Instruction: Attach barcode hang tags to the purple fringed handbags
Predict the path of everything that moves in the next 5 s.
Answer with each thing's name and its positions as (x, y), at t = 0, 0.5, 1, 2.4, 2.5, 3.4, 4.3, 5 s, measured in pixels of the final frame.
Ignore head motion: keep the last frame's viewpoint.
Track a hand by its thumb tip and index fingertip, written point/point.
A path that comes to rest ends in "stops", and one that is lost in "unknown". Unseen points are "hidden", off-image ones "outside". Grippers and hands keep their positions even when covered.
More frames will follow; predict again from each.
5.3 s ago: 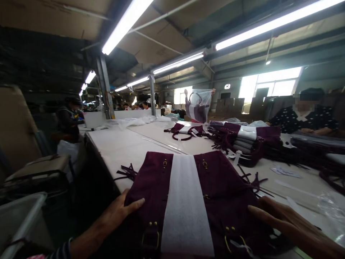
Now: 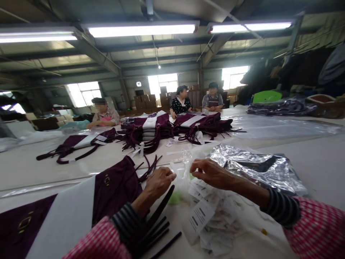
white barcode hang tag: hidden hidden hidden hidden hidden hidden (225, 240) (246, 245)
left hand: (177, 176)/(175, 182) (179, 163)/(176, 170) (170, 192)/(164, 201) outside outside (212, 234)/(218, 245) (218, 215)/(216, 205) (221, 227)/(223, 234)
right hand: (194, 174)/(192, 177) (190, 178)/(183, 178) (178, 172)/(170, 167) (279, 231)/(280, 236) (283, 234)/(282, 237) (254, 217)/(255, 222) (254, 221)/(245, 215) (252, 221)/(244, 217)

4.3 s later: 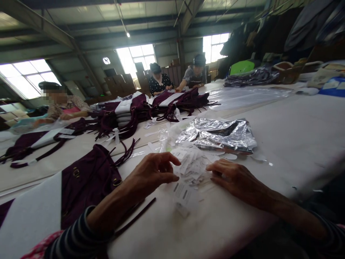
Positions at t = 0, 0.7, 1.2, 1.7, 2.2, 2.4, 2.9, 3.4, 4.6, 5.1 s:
white barcode hang tag: (184, 194) (202, 193) (189, 200) (175, 207) (157, 215) (152, 215) outside hidden (66, 244) (88, 209)
left hand: (180, 177)/(180, 170) (185, 186)/(187, 190) (191, 185)/(192, 185) (194, 174)/(189, 185) (180, 183)/(173, 194) (170, 180)/(163, 190) (118, 207)/(116, 223) outside outside outside
right hand: (214, 175)/(208, 172) (212, 175)/(207, 174) (212, 175)/(208, 174) (215, 179)/(216, 177) (212, 176)/(221, 183) (212, 177)/(222, 183) (202, 187)/(197, 181) outside (96, 224)/(112, 216) (93, 226)/(107, 219)

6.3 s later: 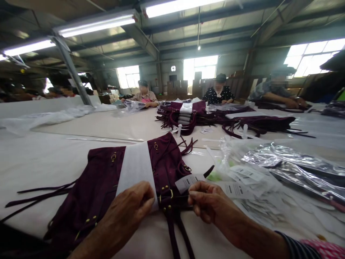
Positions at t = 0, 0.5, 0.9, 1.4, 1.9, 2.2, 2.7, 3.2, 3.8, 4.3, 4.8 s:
white barcode hang tag: (189, 183) (184, 186) (176, 217) (178, 212) (175, 209) (178, 205) (176, 207) (176, 207) (173, 208) (175, 214) (173, 219)
left hand: (152, 199)/(149, 205) (172, 185)/(167, 194) (170, 185)/(165, 191) (170, 182)/(168, 190) (182, 186)/(181, 192) (181, 191)/(176, 182) (180, 188)/(181, 188) (181, 190)/(184, 194) (179, 183)/(178, 188) (182, 187)/(183, 192) (182, 191)/(183, 197)
right hand: (190, 195)/(191, 196) (206, 201)/(199, 193) (202, 200)/(194, 194) (186, 197)/(190, 200) (186, 188)/(187, 190) (188, 186)/(188, 189) (190, 183)/(189, 185) (189, 183)/(190, 183) (188, 185)/(188, 187) (186, 188)/(185, 189) (184, 191)/(187, 189)

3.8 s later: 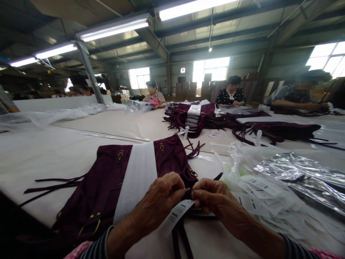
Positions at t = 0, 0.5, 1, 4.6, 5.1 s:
white barcode hang tag: (177, 215) (179, 222) (176, 228) hidden hidden
left hand: (185, 188)/(183, 194) (188, 193)/(188, 199) (187, 198)/(188, 204) unknown
right hand: (194, 192)/(194, 194) (192, 195)/(190, 196) (190, 199)/(192, 197) (217, 136)/(218, 135) unknown

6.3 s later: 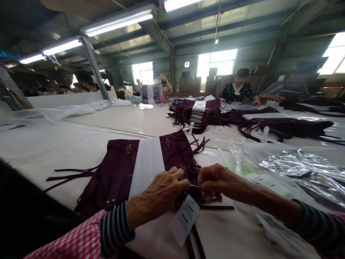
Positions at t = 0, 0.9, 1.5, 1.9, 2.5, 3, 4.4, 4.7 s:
white barcode hang tag: (184, 219) (184, 219) (186, 221) (183, 168) (172, 173) stops
small white paper strip: (195, 186) (188, 186) (195, 183) (198, 184) (190, 193) (190, 193) (175, 185) (178, 186)
left hand: (183, 187)/(185, 192) (176, 187)/(182, 186) (172, 215)/(189, 214) (181, 164)/(179, 172) (184, 208)/(181, 200) (176, 201)/(174, 196) (173, 186)/(176, 186) (170, 187)/(178, 187)
right hand: (201, 188)/(202, 188) (191, 183)/(195, 187) (199, 182)/(204, 187) (202, 186)/(204, 188) (191, 189)/(196, 196) (191, 191)/(197, 198) (177, 190)/(181, 198) (177, 187)/(182, 199)

